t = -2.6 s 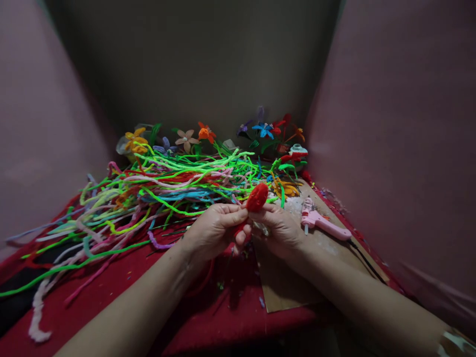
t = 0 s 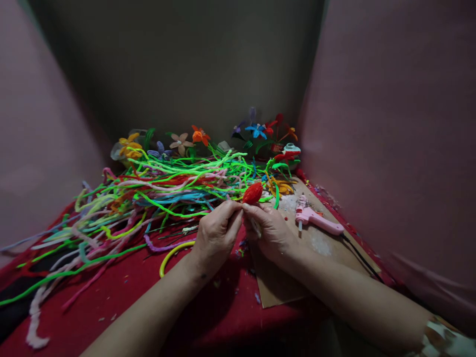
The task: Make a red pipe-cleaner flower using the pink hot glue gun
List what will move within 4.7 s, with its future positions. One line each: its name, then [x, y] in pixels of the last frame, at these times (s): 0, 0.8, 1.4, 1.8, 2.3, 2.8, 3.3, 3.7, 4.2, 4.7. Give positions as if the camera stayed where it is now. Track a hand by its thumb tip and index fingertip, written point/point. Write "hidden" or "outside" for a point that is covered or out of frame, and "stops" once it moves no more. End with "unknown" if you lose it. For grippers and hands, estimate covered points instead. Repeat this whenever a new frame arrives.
red pipe-cleaner flower bud on a stem: [253, 194] [257, 196] [254, 197] [254, 195] [259, 195] [256, 194] [256, 197] [258, 199] [253, 193] [244, 183]
small metal bobbin of yellow thread: [256, 227] hidden hidden [262, 230] [259, 228] [259, 228] [266, 228] [264, 230] [262, 225] [267, 214]
left hand: [242, 213]/[246, 216] [247, 223]/[253, 207] [243, 217]/[247, 212] [246, 213]/[245, 212] [246, 214]/[248, 217] [248, 219]/[249, 213] [248, 211]/[245, 223] [251, 213]/[246, 231] [246, 214]/[248, 225] [244, 205]/[242, 218]
right hand: [245, 206]/[251, 215] [249, 209]/[250, 209] [246, 208]/[245, 209] [249, 213]/[249, 211] [248, 214]/[243, 203] [247, 212]/[245, 206] [250, 215]/[249, 214] [252, 215]/[246, 205] [249, 210]/[247, 205] [255, 204]/[251, 204]

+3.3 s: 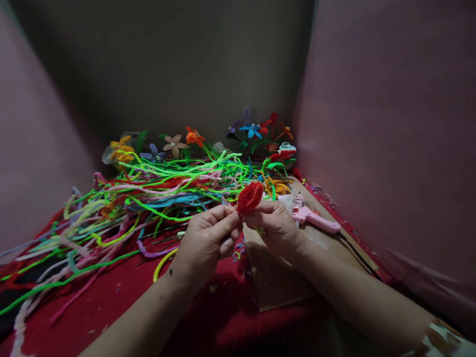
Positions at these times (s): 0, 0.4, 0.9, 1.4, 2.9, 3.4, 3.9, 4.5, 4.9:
red pipe-cleaner flower bud on a stem: [250, 198] [251, 200] [246, 194] [236, 185] [246, 197] [245, 197] [246, 196] [249, 196] [253, 200]
small metal bobbin of yellow thread: [260, 230] [258, 232] [257, 227] [262, 215] hidden hidden hidden [255, 229] [258, 233]
right hand: [244, 217]/[243, 216] [246, 217]/[240, 207] [242, 212]/[241, 206] [249, 206]/[245, 205] [244, 210]/[245, 215] [244, 209]/[241, 215] [242, 210]/[238, 208] [243, 214]/[240, 215] [243, 218]/[237, 214]

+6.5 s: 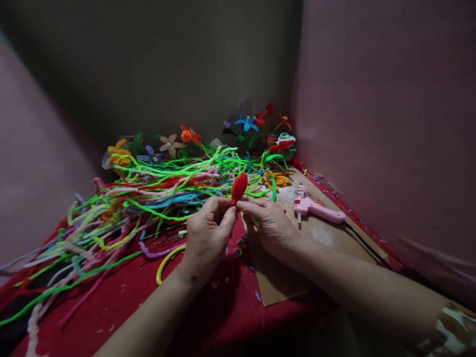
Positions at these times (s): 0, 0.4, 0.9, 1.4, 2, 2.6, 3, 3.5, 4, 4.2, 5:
small metal bobbin of yellow thread: [254, 222] [256, 224] [251, 226] hidden hidden [264, 226] [265, 223] hidden hidden hidden hidden
left hand: [235, 209]/[235, 208] [236, 203]/[233, 200] [231, 207]/[224, 203] [229, 206]/[221, 202] [231, 207]/[225, 204] [233, 211]/[231, 206] [233, 208]/[230, 202] [234, 207]/[232, 206] [238, 208]/[235, 209] [240, 209]/[237, 209] [235, 206]/[235, 212]
right hand: [239, 205]/[238, 208] [238, 203]/[242, 215] [239, 207]/[231, 213] [238, 219]/[237, 216] [240, 218]/[243, 218] [256, 220]/[254, 222] [257, 217]/[255, 220] [250, 206]/[251, 209] [239, 208]/[245, 219] [239, 206]/[245, 218] [238, 209]/[234, 203]

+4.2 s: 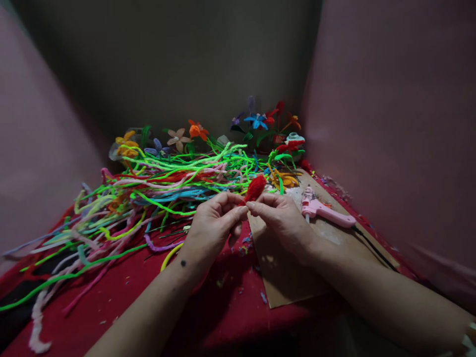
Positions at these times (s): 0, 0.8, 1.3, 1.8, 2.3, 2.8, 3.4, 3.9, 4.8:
left hand: [250, 206]/[247, 206] [246, 203]/[245, 210] [249, 207]/[246, 220] [255, 215]/[246, 191] [245, 214]/[249, 204] [246, 208]/[245, 207] [245, 205]/[246, 217] [248, 204]/[248, 213] [254, 203]/[251, 210]
right hand: [250, 203]/[255, 216] [249, 207]/[245, 200] [250, 207]/[247, 202] [250, 203]/[251, 196] [249, 202]/[252, 203] [250, 201]/[247, 195] [251, 208]/[245, 205] [252, 203]/[251, 203] [251, 200]/[249, 195]

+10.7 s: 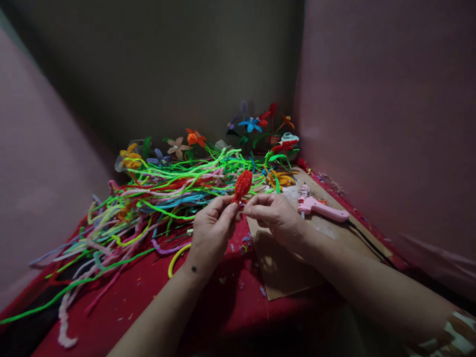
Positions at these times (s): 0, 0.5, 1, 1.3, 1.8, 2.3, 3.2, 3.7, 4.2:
red pipe-cleaner flower bud on a stem: [242, 185] [248, 189] [251, 189] [252, 188] [256, 184] [259, 183] [261, 182] stops
small metal bobbin of yellow thread: hidden hidden hidden [261, 222] [266, 219] [269, 217] [271, 219] [275, 223] [271, 219]
left hand: [240, 205]/[241, 203] [245, 209]/[248, 204] [246, 214]/[250, 211] [246, 209]/[249, 216] [254, 210]/[256, 208] [252, 208]/[249, 204] [251, 208]/[253, 198] [255, 207]/[253, 216] [254, 213]/[251, 204]
right hand: [245, 210]/[250, 214] [247, 198]/[255, 206] [247, 202]/[245, 205] [249, 202]/[251, 209] [253, 198]/[254, 203] [259, 194]/[260, 199] [259, 196]/[255, 197] [258, 203]/[253, 198] [258, 197]/[257, 194]

